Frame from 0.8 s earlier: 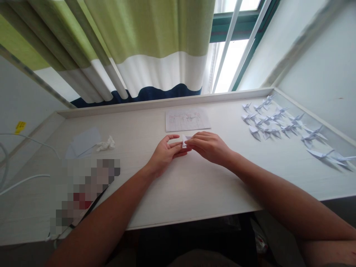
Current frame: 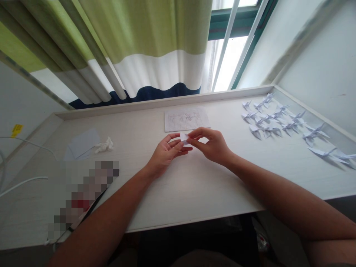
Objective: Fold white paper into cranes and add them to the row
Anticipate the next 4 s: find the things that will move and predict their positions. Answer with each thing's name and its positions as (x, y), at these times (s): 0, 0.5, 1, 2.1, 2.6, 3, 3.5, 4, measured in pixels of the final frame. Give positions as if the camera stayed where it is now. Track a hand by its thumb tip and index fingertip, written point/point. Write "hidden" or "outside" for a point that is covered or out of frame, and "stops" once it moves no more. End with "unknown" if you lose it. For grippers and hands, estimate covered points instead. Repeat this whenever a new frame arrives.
partly folded white paper crane: (184, 139) (182, 145) (181, 145) (185, 148) (184, 146) (181, 147) (180, 144) (182, 143)
left hand: (186, 142)/(182, 136) (187, 146)/(182, 140) (186, 147)/(181, 142) (181, 147)/(184, 149) (181, 145)/(181, 148) (182, 149)/(185, 147) (180, 144)/(178, 145) (181, 143)/(177, 137)
right hand: (186, 140)/(188, 139) (186, 146)/(183, 144) (185, 148)/(185, 150) (187, 147)/(184, 143) (187, 144)/(185, 144) (187, 148)/(185, 146) (184, 144)/(186, 142) (187, 140)/(188, 142)

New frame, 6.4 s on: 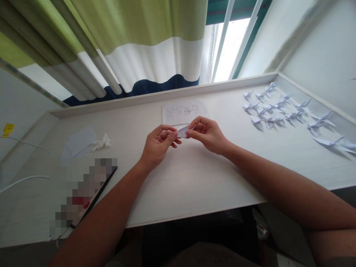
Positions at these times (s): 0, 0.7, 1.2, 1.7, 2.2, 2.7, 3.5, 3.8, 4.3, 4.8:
partly folded white paper crane: (182, 132) (182, 131) (183, 132) (186, 135) (185, 147) (188, 150) (172, 132) (168, 129) stops
left hand: (182, 132)/(176, 133) (180, 131)/(177, 132) (179, 130)/(178, 133) (182, 136)/(179, 135) (187, 138)/(188, 143) (193, 142)/(191, 148) (173, 125)/(172, 131) (170, 123)/(170, 128) (169, 124)/(168, 129) (167, 123)/(166, 128)
right hand: (186, 133)/(192, 131) (185, 126)/(184, 126) (188, 124)/(187, 127) (188, 124)/(188, 126) (183, 132)/(185, 132) (182, 133)/(185, 133) (181, 142)/(181, 148) (179, 142)/(171, 141) (181, 136)/(181, 141) (184, 135)/(182, 138)

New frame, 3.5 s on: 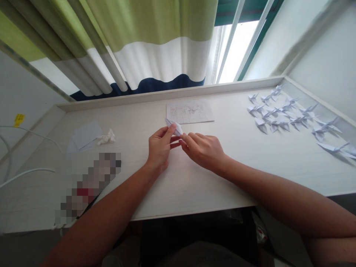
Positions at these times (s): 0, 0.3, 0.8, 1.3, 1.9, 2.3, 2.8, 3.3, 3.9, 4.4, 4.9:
partly folded white paper crane: (176, 129) (173, 126) (174, 126) (174, 125) (174, 126) (175, 127) (176, 128) (181, 133) (183, 133) (188, 135) (189, 143)
left hand: (179, 122)/(176, 129) (175, 120)/(175, 126) (175, 121)/(174, 126) (173, 120)/(171, 125) (173, 120)/(170, 124) (176, 122)/(173, 126) (176, 122)/(173, 127) (182, 124)/(184, 131) (183, 126)/(177, 129) (192, 132)/(190, 136) (195, 135)/(192, 140)
right hand: (185, 140)/(185, 145) (184, 139)/(175, 138) (186, 134)/(186, 138) (189, 133)/(187, 136) (186, 135)/(188, 135) (185, 134)/(189, 134) (183, 138)/(184, 131) (181, 138)/(185, 142) (182, 133)/(188, 143) (189, 126)/(193, 135) (188, 126)/(198, 139)

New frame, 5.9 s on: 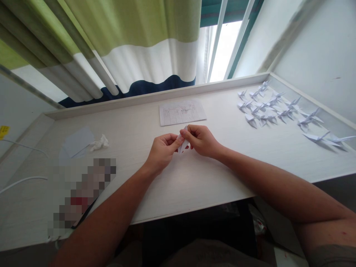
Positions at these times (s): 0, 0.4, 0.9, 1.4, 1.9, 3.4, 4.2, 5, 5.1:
partly folded white paper crane: (183, 143) (186, 142) (183, 140) (185, 142) (183, 139) (185, 149) (186, 152) stops
left hand: (188, 136)/(185, 142) (192, 139)/(188, 145) (189, 137)/(186, 143) (191, 138)/(187, 144) (188, 137)/(185, 143) (189, 139)/(188, 146) (191, 142)/(190, 148) stops
right hand: (177, 132)/(191, 141) (183, 122)/(192, 142) (188, 121)/(183, 130) (185, 122)/(188, 133) (188, 125)/(181, 128) (184, 136)/(184, 139) (185, 139)/(188, 141) stops

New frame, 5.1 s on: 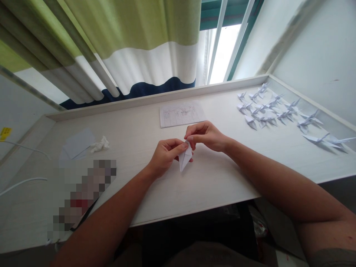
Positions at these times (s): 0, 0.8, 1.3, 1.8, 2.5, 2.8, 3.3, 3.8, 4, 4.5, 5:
partly folded white paper crane: (185, 155) (185, 156) (185, 150) (178, 146) (178, 150) (182, 145) (181, 144) (183, 149) stops
left hand: (192, 144)/(190, 150) (193, 144)/(190, 151) (190, 140)/(188, 147) (182, 136)/(181, 137) (182, 133)/(177, 141) (179, 134)/(180, 139) (178, 138)/(177, 142) (177, 140)/(178, 138) (177, 140)/(177, 140) (183, 139)/(177, 142) (180, 132)/(181, 134)
right hand: (186, 140)/(186, 141) (187, 140)/(186, 140) (184, 137)/(186, 142) (176, 148)/(183, 146) (178, 152)/(184, 148) (180, 148)/(186, 145) (175, 142)/(182, 147) (177, 152)/(181, 153) stops

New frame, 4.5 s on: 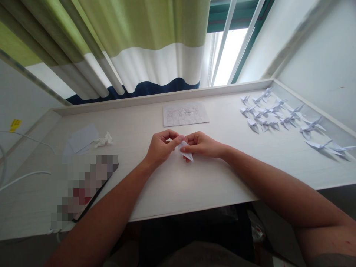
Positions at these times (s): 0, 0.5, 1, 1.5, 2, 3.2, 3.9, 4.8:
partly folded white paper crane: (185, 150) (185, 147) (185, 147) (185, 149) (185, 151) (183, 147) (179, 142) (181, 136)
left hand: (186, 139)/(180, 141) (183, 131)/(184, 134) (181, 136)/(182, 138) (180, 140)/(178, 138) (177, 141)/(178, 141) (178, 132)/(177, 138) (176, 128)/(172, 136) (186, 131)/(184, 134)
right hand: (179, 152)/(184, 153) (180, 150)/(184, 152) (179, 149)/(184, 151) (180, 151)/(183, 154) (180, 153)/(183, 155) (177, 150)/(185, 152) (177, 147)/(178, 144) (180, 145)/(176, 134)

